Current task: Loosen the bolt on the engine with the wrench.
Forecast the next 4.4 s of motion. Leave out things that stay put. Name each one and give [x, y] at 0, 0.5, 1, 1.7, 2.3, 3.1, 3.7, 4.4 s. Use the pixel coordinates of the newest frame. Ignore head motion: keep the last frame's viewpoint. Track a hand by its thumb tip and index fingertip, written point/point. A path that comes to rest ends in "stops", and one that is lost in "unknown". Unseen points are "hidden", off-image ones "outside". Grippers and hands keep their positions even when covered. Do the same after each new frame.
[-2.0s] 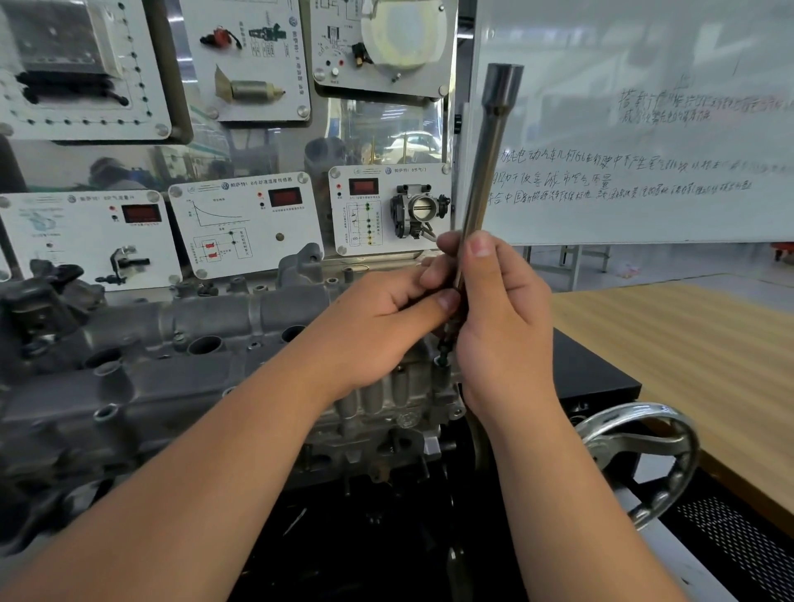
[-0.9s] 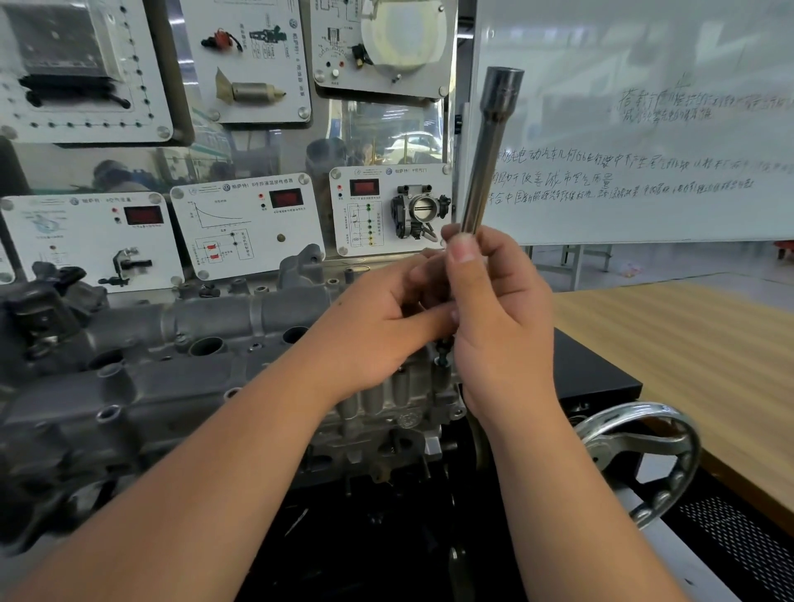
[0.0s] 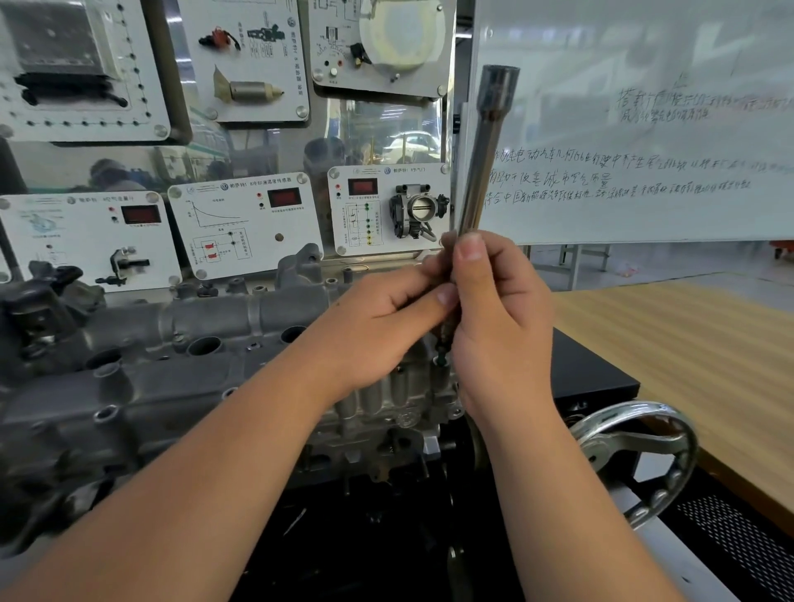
left hand: [458, 285]/[486, 280] [467, 302]/[476, 283] [467, 293]/[488, 276] [462, 297]/[477, 280] [459, 298]/[463, 293] [460, 299]/[472, 280] [451, 305]/[445, 297] [462, 296]/[485, 273]
right hand: [464, 233]/[436, 238] [446, 237]/[451, 239] [456, 235]/[445, 229] [451, 234]/[448, 231] [463, 230]/[436, 228] [449, 232]/[443, 237] [454, 231]/[445, 236] [453, 235]/[454, 232]

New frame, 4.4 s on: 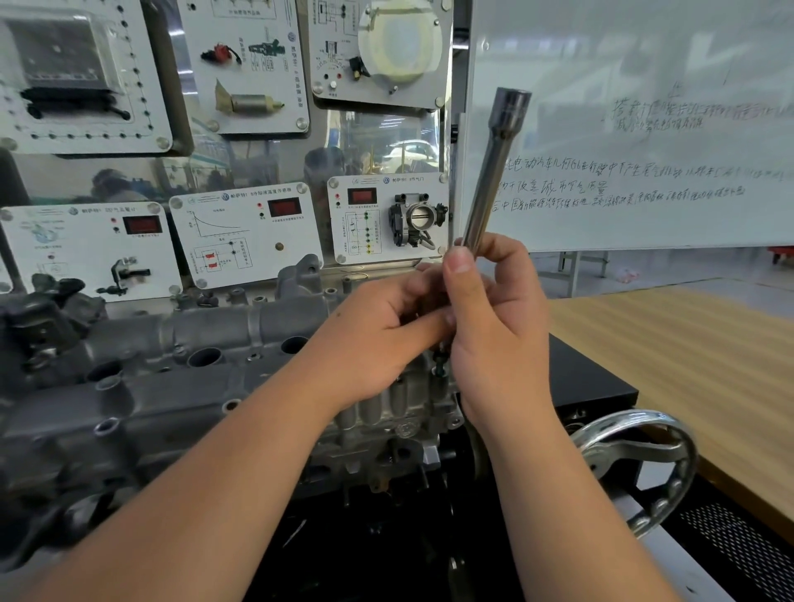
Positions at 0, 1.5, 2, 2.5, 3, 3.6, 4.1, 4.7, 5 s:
left hand: [459, 307]/[482, 284] [449, 298]/[472, 312] [453, 297]/[474, 304] [446, 299]/[470, 301] [456, 305]/[474, 285] [452, 300]/[467, 304] [454, 304]/[481, 280] [451, 304]/[462, 320] [457, 312]/[464, 296]
right hand: [449, 248]/[450, 245] [465, 246]/[434, 249] [460, 247]/[423, 243] [467, 239]/[426, 245] [456, 247]/[426, 250] [469, 242]/[429, 245] [456, 246]/[424, 253] [466, 244]/[417, 260] [452, 249]/[437, 257]

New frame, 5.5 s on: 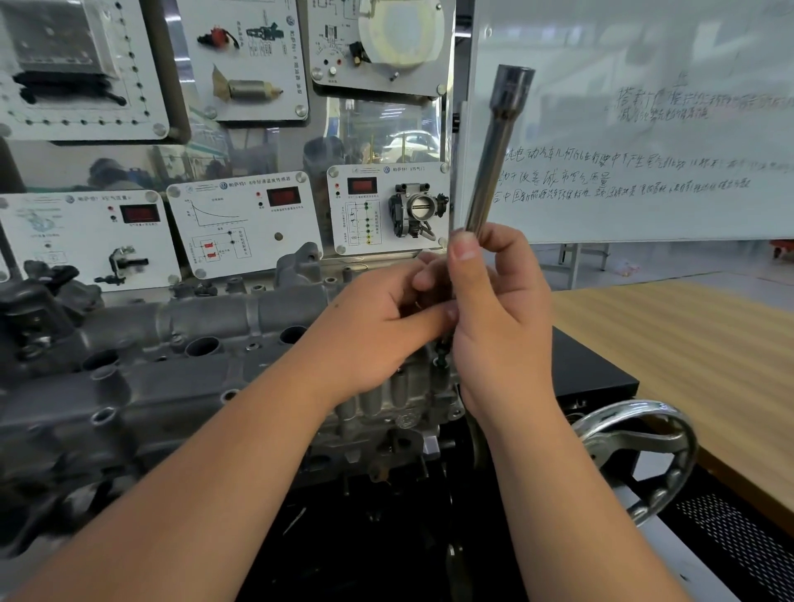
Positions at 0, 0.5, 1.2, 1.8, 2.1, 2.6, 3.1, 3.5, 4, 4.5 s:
left hand: [454, 302]/[455, 295] [456, 294]/[461, 292] [466, 299]/[472, 280] [458, 296]/[483, 267] [450, 285]/[478, 281] [460, 288]/[490, 279] [459, 288]/[483, 271] [464, 294]/[489, 273] [461, 292]/[484, 267] [461, 298]/[483, 266]
right hand: [448, 233]/[443, 237] [464, 231]/[428, 232] [471, 227]/[432, 240] [463, 228]/[439, 232] [465, 233]/[432, 237] [465, 230]/[435, 236] [458, 231]/[444, 238] [446, 236]/[448, 234] [447, 235]/[454, 226] [456, 230]/[438, 226]

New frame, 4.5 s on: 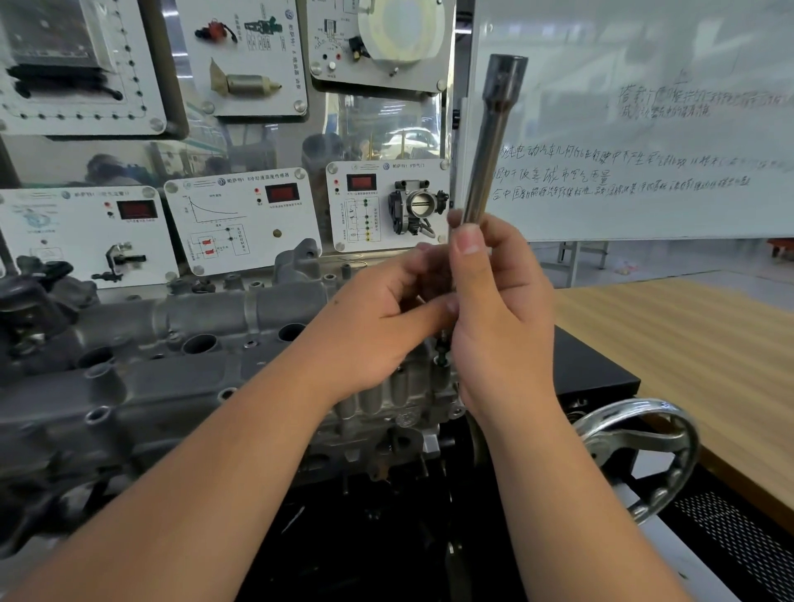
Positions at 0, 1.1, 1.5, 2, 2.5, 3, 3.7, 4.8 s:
left hand: [462, 294]/[485, 262] [462, 285]/[489, 261] [452, 278]/[477, 282] [462, 280]/[483, 283] [452, 282]/[477, 291] [452, 283]/[477, 283] [455, 294]/[474, 268] [455, 291]/[479, 270]
right hand: [457, 225]/[439, 221] [459, 224]/[434, 219] [463, 226]/[424, 223] [464, 223]/[421, 229] [466, 227]/[425, 229] [473, 224]/[432, 226] [470, 221]/[434, 223] [470, 224]/[424, 229]

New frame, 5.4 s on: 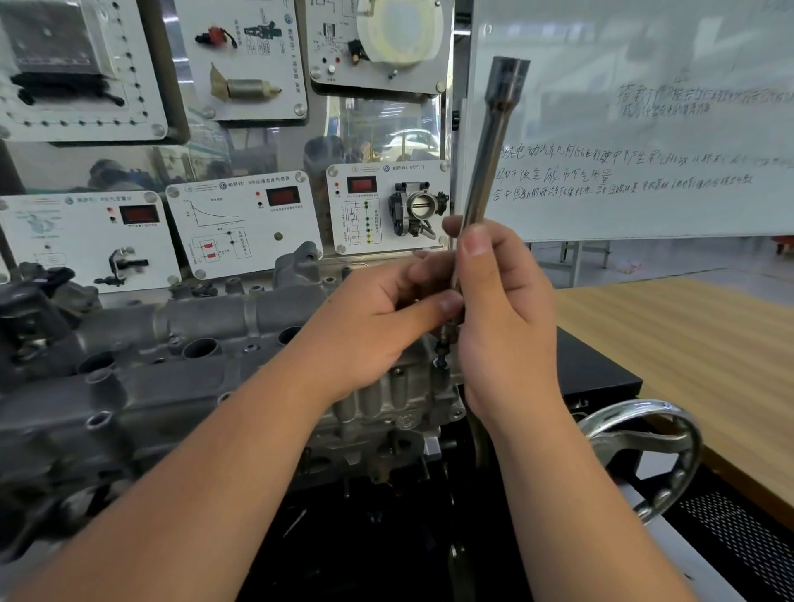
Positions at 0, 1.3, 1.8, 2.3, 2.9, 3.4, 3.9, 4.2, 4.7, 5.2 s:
long steel socket extension wrench: [475, 207] [472, 208] [479, 209] [475, 209] [457, 207] [462, 207] [465, 206] [468, 208] [443, 208] [438, 209]
left hand: [447, 295]/[463, 280] [460, 291]/[481, 272] [460, 289]/[483, 272] [468, 287]/[489, 270] [453, 283]/[479, 283] [457, 279]/[481, 269] [457, 288]/[478, 272] [459, 291]/[480, 271] [459, 280]/[466, 299] [459, 275]/[453, 297]
right hand: [459, 223]/[433, 227] [449, 233]/[441, 233] [458, 227]/[438, 234] [454, 233]/[441, 235] [458, 232]/[421, 239] [459, 229]/[425, 233] [456, 234]/[431, 238] [452, 233]/[438, 227] [455, 238]/[410, 266] [436, 342]/[427, 335]

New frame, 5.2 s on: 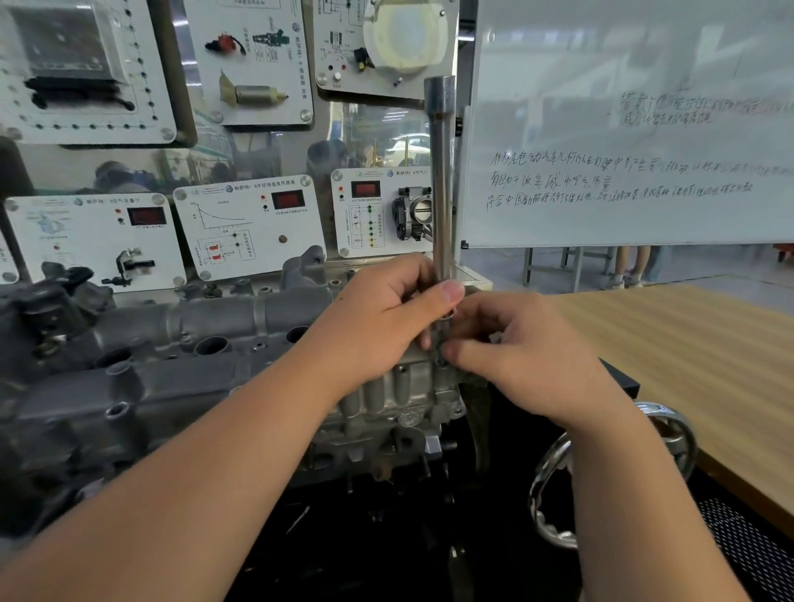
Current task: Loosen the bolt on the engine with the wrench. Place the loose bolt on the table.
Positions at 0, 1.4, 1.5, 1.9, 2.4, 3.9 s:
long steel socket extension wrench: [443, 217] hidden hidden hidden [395, 229] [244, 237]
long dark bolt: [442, 360] outside outside hidden hidden hidden
left hand: [462, 281]/[456, 301] [474, 300]/[480, 316] [504, 314]/[508, 329] [564, 338]/[569, 356] [433, 264]/[432, 292] [264, 298]/[246, 314]
right hand: [439, 345]/[431, 338] outside outside unknown

